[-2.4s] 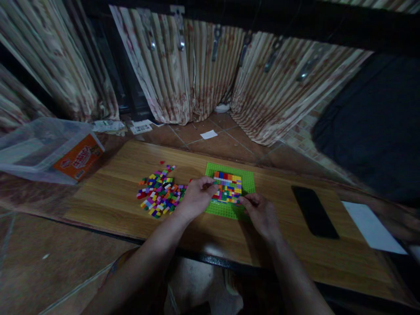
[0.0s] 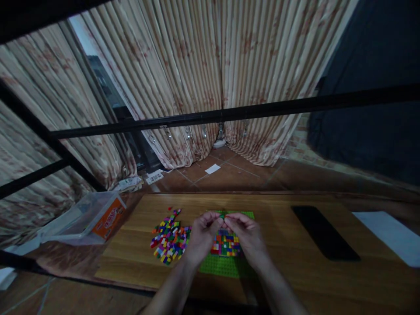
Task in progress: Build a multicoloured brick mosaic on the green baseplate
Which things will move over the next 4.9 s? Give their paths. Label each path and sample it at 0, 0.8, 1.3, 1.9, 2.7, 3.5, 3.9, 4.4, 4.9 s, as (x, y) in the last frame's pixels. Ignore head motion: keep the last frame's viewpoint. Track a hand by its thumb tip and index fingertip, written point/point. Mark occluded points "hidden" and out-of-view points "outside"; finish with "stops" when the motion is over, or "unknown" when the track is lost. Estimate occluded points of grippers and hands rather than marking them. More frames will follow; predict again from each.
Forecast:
small green brick: (222, 214) (211, 215) (212, 216) (212, 217) (215, 221) (215, 221) hidden hidden hidden
left hand: (226, 219)/(226, 222) (214, 218)/(213, 220) (213, 216)/(214, 219) (211, 218)/(214, 217) (214, 222)/(217, 221) (213, 222)/(218, 223) (214, 222)/(216, 227) stops
right hand: (226, 219)/(225, 220) (231, 217)/(232, 216) (232, 215)/(233, 213) (231, 217)/(232, 216) (231, 218)/(231, 217) stops

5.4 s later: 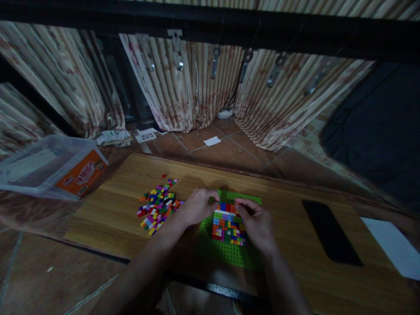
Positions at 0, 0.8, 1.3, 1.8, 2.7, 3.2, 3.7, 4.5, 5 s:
small yellow brick: hidden hidden hidden hidden hidden (205, 203) (234, 195) (223, 202) hidden
left hand: (216, 204)/(221, 206) (213, 204)/(221, 202) (212, 204)/(219, 206) (219, 204)/(221, 206) (209, 187)/(210, 196) (195, 178)/(217, 186) (207, 193)/(209, 193) (214, 205)/(222, 198) (220, 201)/(226, 204)
right hand: (236, 204)/(233, 201) (225, 206)/(220, 202) (223, 207)/(215, 208) (223, 206)/(217, 203) (227, 205)/(222, 201) (209, 208)/(205, 198) (232, 198)/(232, 193) (227, 204)/(220, 195) (227, 204)/(223, 186)

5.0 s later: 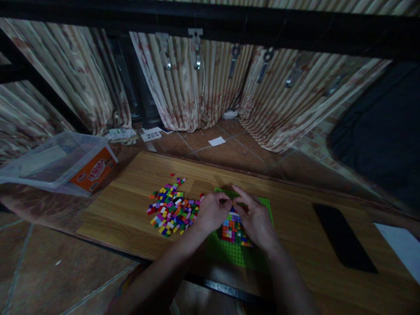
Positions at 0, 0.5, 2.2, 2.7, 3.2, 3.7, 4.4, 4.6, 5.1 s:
small dark purple brick: hidden hidden (213, 191) (234, 197) (236, 199) hidden hidden hidden hidden
small yellow brick: hidden hidden hidden (253, 210) (235, 204) hidden hidden hidden hidden
small lime green brick: hidden hidden hidden hidden hidden (216, 192) (218, 200) stops
left hand: (230, 202)/(235, 204) (229, 202)/(234, 205) (215, 187)/(217, 178) (232, 197)/(231, 195) (236, 202)/(236, 204) (221, 193)/(221, 196) (221, 205)/(226, 203) stops
right hand: (237, 204)/(233, 186) (235, 205)/(232, 188) (263, 228)/(258, 215) (237, 201)/(233, 196) (237, 199)/(237, 198) (243, 205)/(241, 202) (233, 208)/(228, 207) (234, 209)/(230, 206) (235, 207)/(235, 203)

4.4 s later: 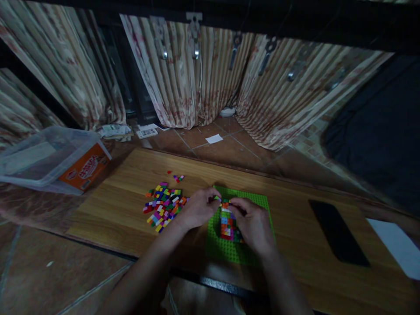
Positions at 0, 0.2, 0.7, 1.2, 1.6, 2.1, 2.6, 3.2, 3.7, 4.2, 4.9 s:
small lavender brick: hidden hidden hidden hidden hidden (226, 196) (224, 195) (215, 193) (216, 195) stops
left hand: (219, 202)/(224, 200) (219, 203)/(223, 203) (218, 203)/(223, 203) (219, 205)/(227, 200) (220, 203)/(225, 200) (232, 201)/(228, 199) (232, 199)/(228, 197) (217, 197)/(218, 198) (219, 198)/(221, 199) stops
right hand: (231, 206)/(227, 204) (232, 206)/(228, 204) (233, 205)/(234, 200) (233, 203)/(231, 201) (232, 203)/(230, 201) (230, 202)/(228, 199) (237, 201)/(233, 200) (237, 206)/(233, 208) (235, 204)/(233, 206) stops

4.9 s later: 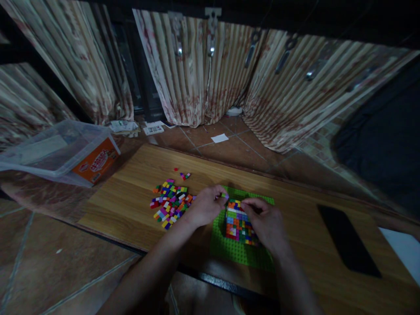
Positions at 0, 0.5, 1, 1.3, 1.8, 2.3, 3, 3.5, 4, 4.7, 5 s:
small lavender brick: (224, 196) (226, 197) (228, 195) (237, 196) (251, 197) (248, 203) hidden hidden hidden hidden hidden
small lime green brick: hidden hidden hidden hidden (231, 194) hidden hidden hidden hidden (227, 200) (240, 201)
left hand: (227, 199)/(230, 201) (228, 200)/(231, 202) (230, 199)/(233, 200) (238, 200)/(236, 197) (236, 199)/(231, 196) (227, 200)/(229, 198) (228, 203)/(232, 201) (227, 203)/(232, 202) (228, 203)/(233, 203) (228, 204)/(231, 196) (240, 206)/(240, 198)
right hand: (243, 204)/(240, 205) (243, 204)/(239, 205) (248, 200)/(244, 200) (238, 201)/(236, 197) (251, 200)/(248, 199) (253, 205)/(248, 207) (244, 204)/(243, 210) (246, 204)/(242, 202) (244, 204)/(240, 204) (249, 203)/(244, 198) (243, 205)/(240, 201)

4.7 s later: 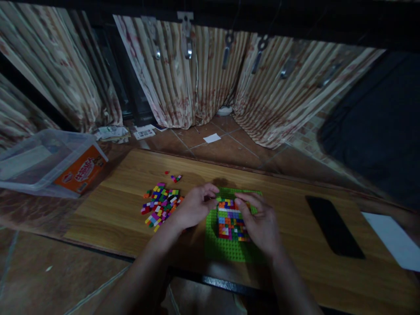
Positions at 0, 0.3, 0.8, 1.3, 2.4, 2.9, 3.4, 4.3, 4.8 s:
small lime green brick: (218, 199) (230, 199) hidden hidden hidden hidden hidden hidden hidden
left hand: (219, 203)/(221, 196) (230, 205)/(230, 197) (224, 206)/(232, 190) (225, 206)/(236, 192) (225, 205)/(233, 188) (229, 204)/(237, 184) (170, 191)/(178, 186) (182, 201)/(182, 201) (227, 200)/(228, 197)
right hand: (239, 201)/(234, 196) (233, 203)/(230, 199) (241, 205)/(240, 209) (235, 202)/(237, 207) (235, 205)/(232, 201) (240, 205)/(240, 196) (246, 202)/(245, 196) (248, 203)/(245, 198) (233, 208)/(232, 201)

